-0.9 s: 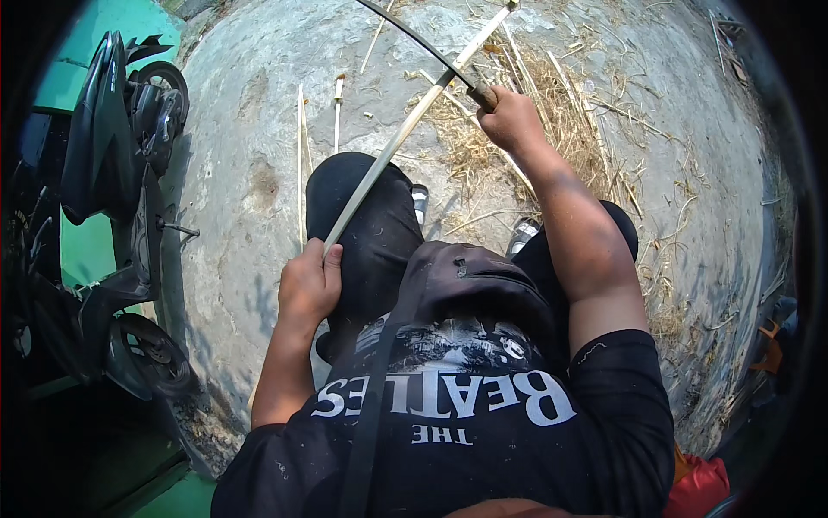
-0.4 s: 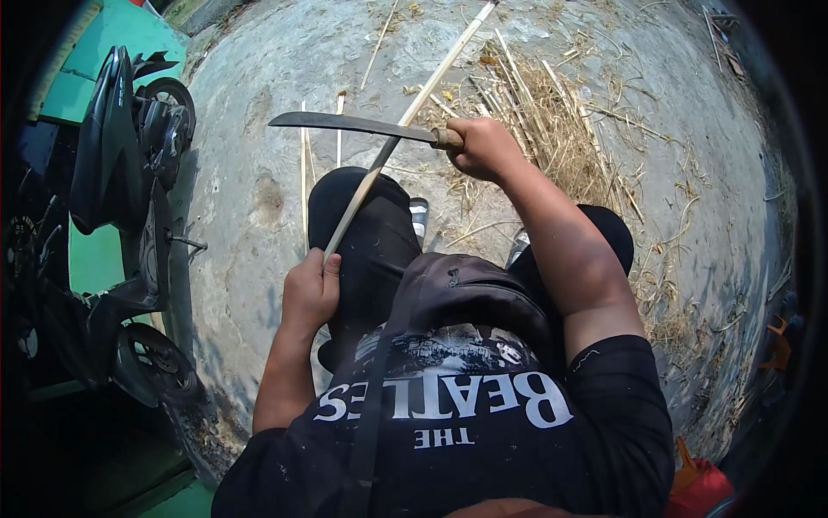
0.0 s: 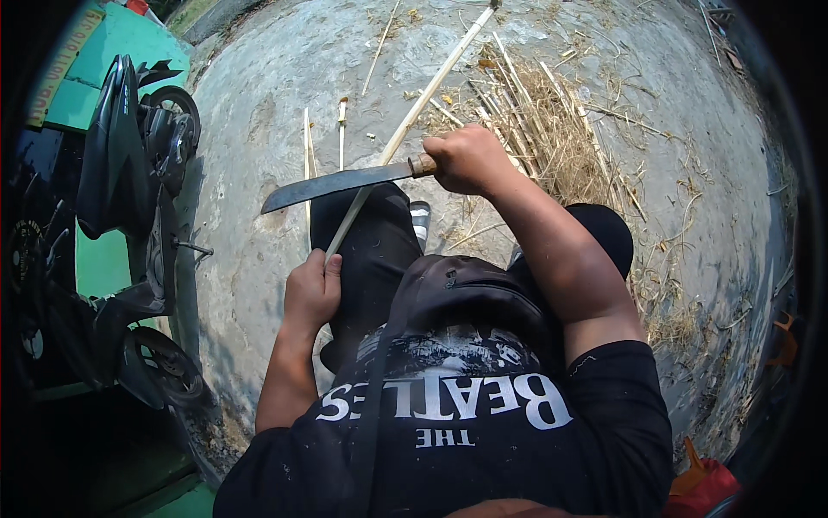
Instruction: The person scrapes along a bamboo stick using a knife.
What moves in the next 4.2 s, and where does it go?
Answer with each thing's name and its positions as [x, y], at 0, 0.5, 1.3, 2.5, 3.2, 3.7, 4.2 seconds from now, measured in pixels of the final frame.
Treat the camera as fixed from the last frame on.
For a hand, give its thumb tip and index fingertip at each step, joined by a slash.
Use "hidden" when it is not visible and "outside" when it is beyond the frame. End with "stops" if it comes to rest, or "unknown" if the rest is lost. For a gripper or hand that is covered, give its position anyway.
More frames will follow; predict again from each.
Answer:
long curved knife with wooden handle: [356, 179] [352, 175] [385, 95] [352, 152] [387, 88] [384, 86] [356, 144]
long pale bamboo stick: [399, 135] [396, 133] [393, 132] [380, 145] [384, 147] [382, 151] [380, 156]
right hand: [440, 157]/[440, 152] [439, 154]/[440, 149] [453, 136]/[455, 130] [439, 153]/[440, 148] [455, 135]/[456, 129] [454, 135]/[455, 129] [442, 142]/[445, 138]

